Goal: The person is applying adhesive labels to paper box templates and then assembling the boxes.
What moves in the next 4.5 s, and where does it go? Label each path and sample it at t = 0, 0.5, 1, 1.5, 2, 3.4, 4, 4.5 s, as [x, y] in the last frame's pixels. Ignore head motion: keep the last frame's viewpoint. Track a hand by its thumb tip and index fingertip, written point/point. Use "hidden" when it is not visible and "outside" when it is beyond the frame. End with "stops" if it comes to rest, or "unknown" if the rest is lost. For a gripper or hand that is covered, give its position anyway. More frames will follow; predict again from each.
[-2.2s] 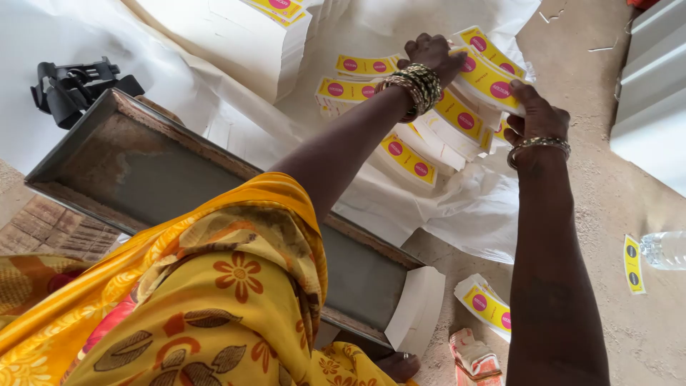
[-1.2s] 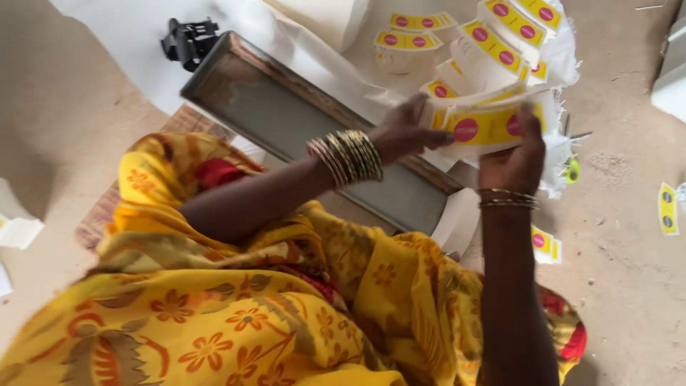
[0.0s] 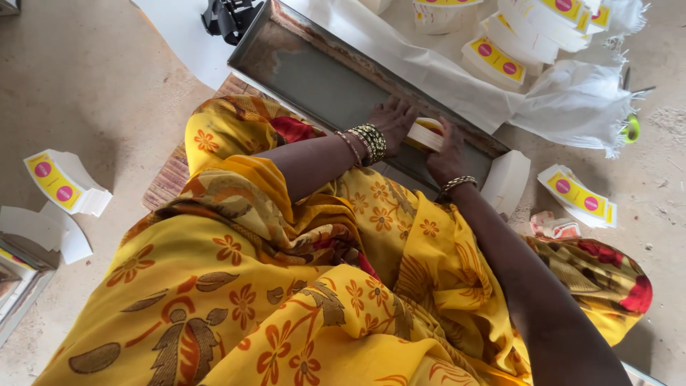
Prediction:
stack of yellow-printed paper blanks: [426, 134] [414, 116] [409, 132] [425, 132] [460, 132] [477, 184] stops
stack of yellow-printed paper blanks: [578, 195] [578, 195] [578, 195] [578, 195] [578, 195] [559, 199] [556, 206] [553, 209]
left hand: [396, 146]/[414, 112] [399, 133]/[401, 111] [391, 135]/[403, 106] [417, 144]/[420, 114] [443, 176]/[457, 167] [421, 169]/[426, 146] [419, 172]/[421, 152] [418, 173]/[421, 155]
right hand: [431, 152]/[440, 117] [414, 120]/[429, 94] [409, 152]/[424, 112] [413, 148]/[424, 120] [470, 127]/[458, 128] [542, 184]/[580, 159] [535, 226]/[569, 198] [532, 225]/[561, 206]

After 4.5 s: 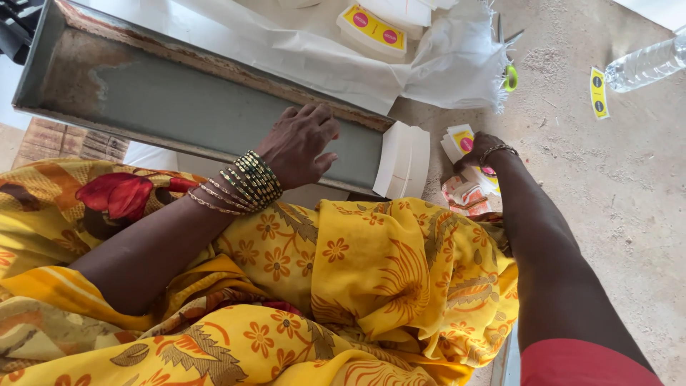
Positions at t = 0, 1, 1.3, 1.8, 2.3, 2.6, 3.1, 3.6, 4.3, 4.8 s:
stack of yellow-printed paper blanks: [469, 153] [506, 141] [392, 93] [304, 111] [318, 116] [312, 124] [302, 126] [320, 118] [318, 118] [333, 101]
left hand: [333, 160]/[330, 139] [339, 156]/[334, 137] [369, 161]/[350, 107] [319, 124]/[314, 92] [309, 129]/[303, 98] [306, 128]/[305, 94] [298, 135]/[295, 96] [325, 123]/[316, 93] [295, 127]/[302, 90] [311, 125]/[306, 105]
right hand: [455, 172]/[476, 146] [485, 140]/[504, 122] [371, 85]/[387, 72] [298, 104]/[348, 48] [326, 123]/[349, 89] [310, 146]/[324, 83] [311, 140]/[318, 111] [321, 135]/[329, 103] [324, 136]/[323, 91] [344, 110]/[361, 73]

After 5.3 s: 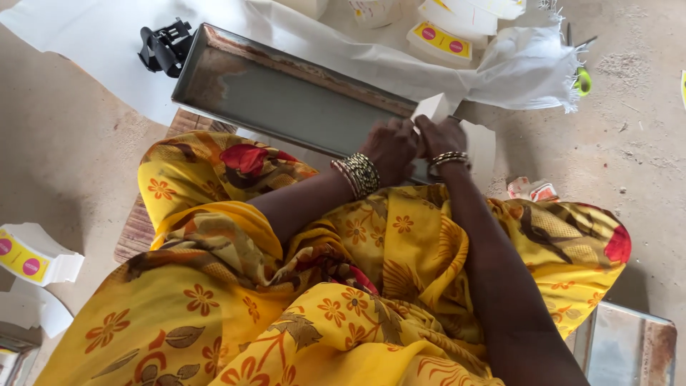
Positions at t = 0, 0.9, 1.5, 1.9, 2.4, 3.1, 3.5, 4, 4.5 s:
stack of yellow-printed paper blanks: [430, 113] [457, 173] [445, 162] [440, 167] [441, 150] [419, 166] stops
left hand: [409, 153]/[412, 143] [417, 209]/[411, 198] [427, 195]/[423, 191] [435, 201]/[430, 184] [432, 178]/[425, 173] [422, 128]/[423, 113] [416, 133]/[418, 119] [414, 134]/[416, 125] [416, 133]/[419, 119]
right hand: [417, 114]/[417, 135] [439, 177]/[471, 175] [476, 127]/[497, 107] [452, 126]/[463, 108] [447, 135]/[468, 113] [477, 13]/outside [466, 18]/outside [461, 21]/outside [470, 17]/outside

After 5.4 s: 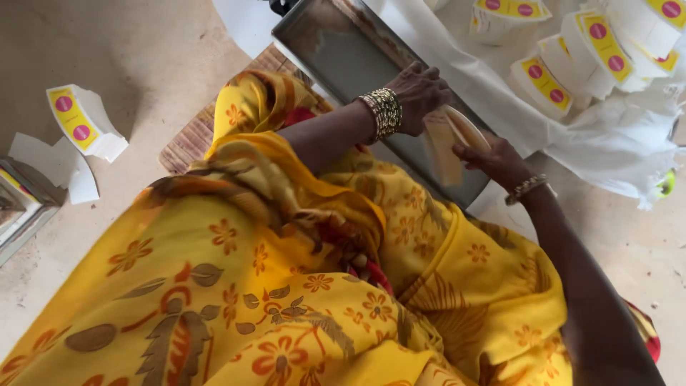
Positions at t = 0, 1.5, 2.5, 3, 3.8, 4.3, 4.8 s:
stack of yellow-printed paper blanks: [450, 142] [458, 127] [462, 132] [455, 140] [458, 131] [463, 150] [508, 170]
left hand: [426, 125]/[441, 105] [424, 145]/[444, 105] [449, 147]/[470, 106] [425, 148]/[456, 106] [425, 137]/[446, 103] [449, 141]/[472, 122] [500, 163]/[487, 169]
right hand: [457, 148]/[459, 146] [444, 139]/[492, 102] [438, 154]/[463, 129] [443, 162]/[479, 119] [452, 157]/[474, 124] [447, 168]/[482, 150] [474, 174]/[511, 189]

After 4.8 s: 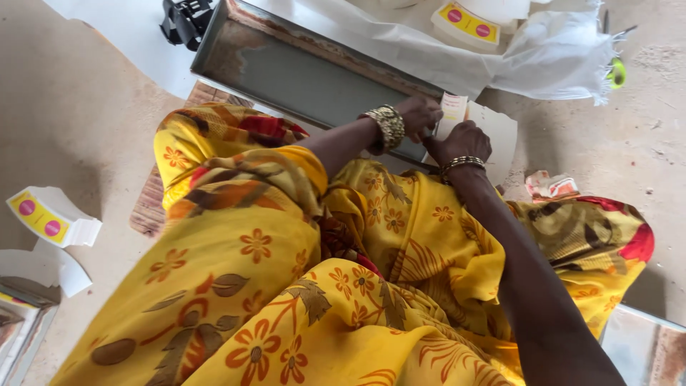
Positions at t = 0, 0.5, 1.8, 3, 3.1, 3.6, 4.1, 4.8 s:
stack of yellow-printed paper blanks: [448, 120] [450, 120] [445, 124] [419, 150] stops
left hand: [443, 116]/[434, 126] [444, 118]/[436, 133] [426, 146]/[433, 139] [403, 92]/[401, 98] [404, 93]/[401, 99] [404, 97]/[402, 100] stops
right hand: [421, 135]/[461, 137] [428, 138]/[461, 144] [449, 96]/[468, 85] [502, 12]/outside [480, 12]/outside [462, 15]/outside [467, 10]/outside [465, 19]/outside

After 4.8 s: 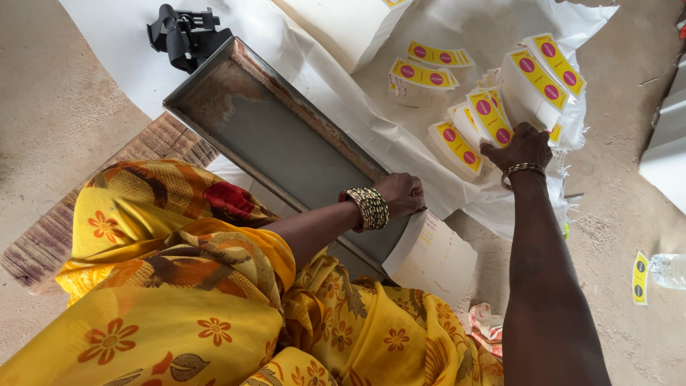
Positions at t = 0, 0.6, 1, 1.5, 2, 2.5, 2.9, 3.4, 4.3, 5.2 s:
stack of yellow-printed paper blanks: [492, 120] [492, 122] [495, 125] [392, 201] [376, 185] [389, 174] [385, 184] [371, 185] [378, 188] [424, 215]
left hand: [422, 202]/[417, 201] [422, 203]/[417, 201] [420, 197]/[417, 184] [366, 177]/[386, 164] [349, 190]/[381, 149] [359, 191]/[371, 158] [353, 189]/[369, 158] [344, 185]/[373, 152] [348, 184]/[369, 159] [409, 213]/[407, 205]
right hand: [481, 149]/[517, 133] [480, 156]/[514, 136] [485, 151]/[523, 131] [389, 217]/[383, 200] [375, 204]/[397, 168] [389, 186]/[423, 158] [382, 205]/[407, 173] [364, 207]/[400, 165] [379, 213]/[402, 175] [402, 230]/[434, 230]

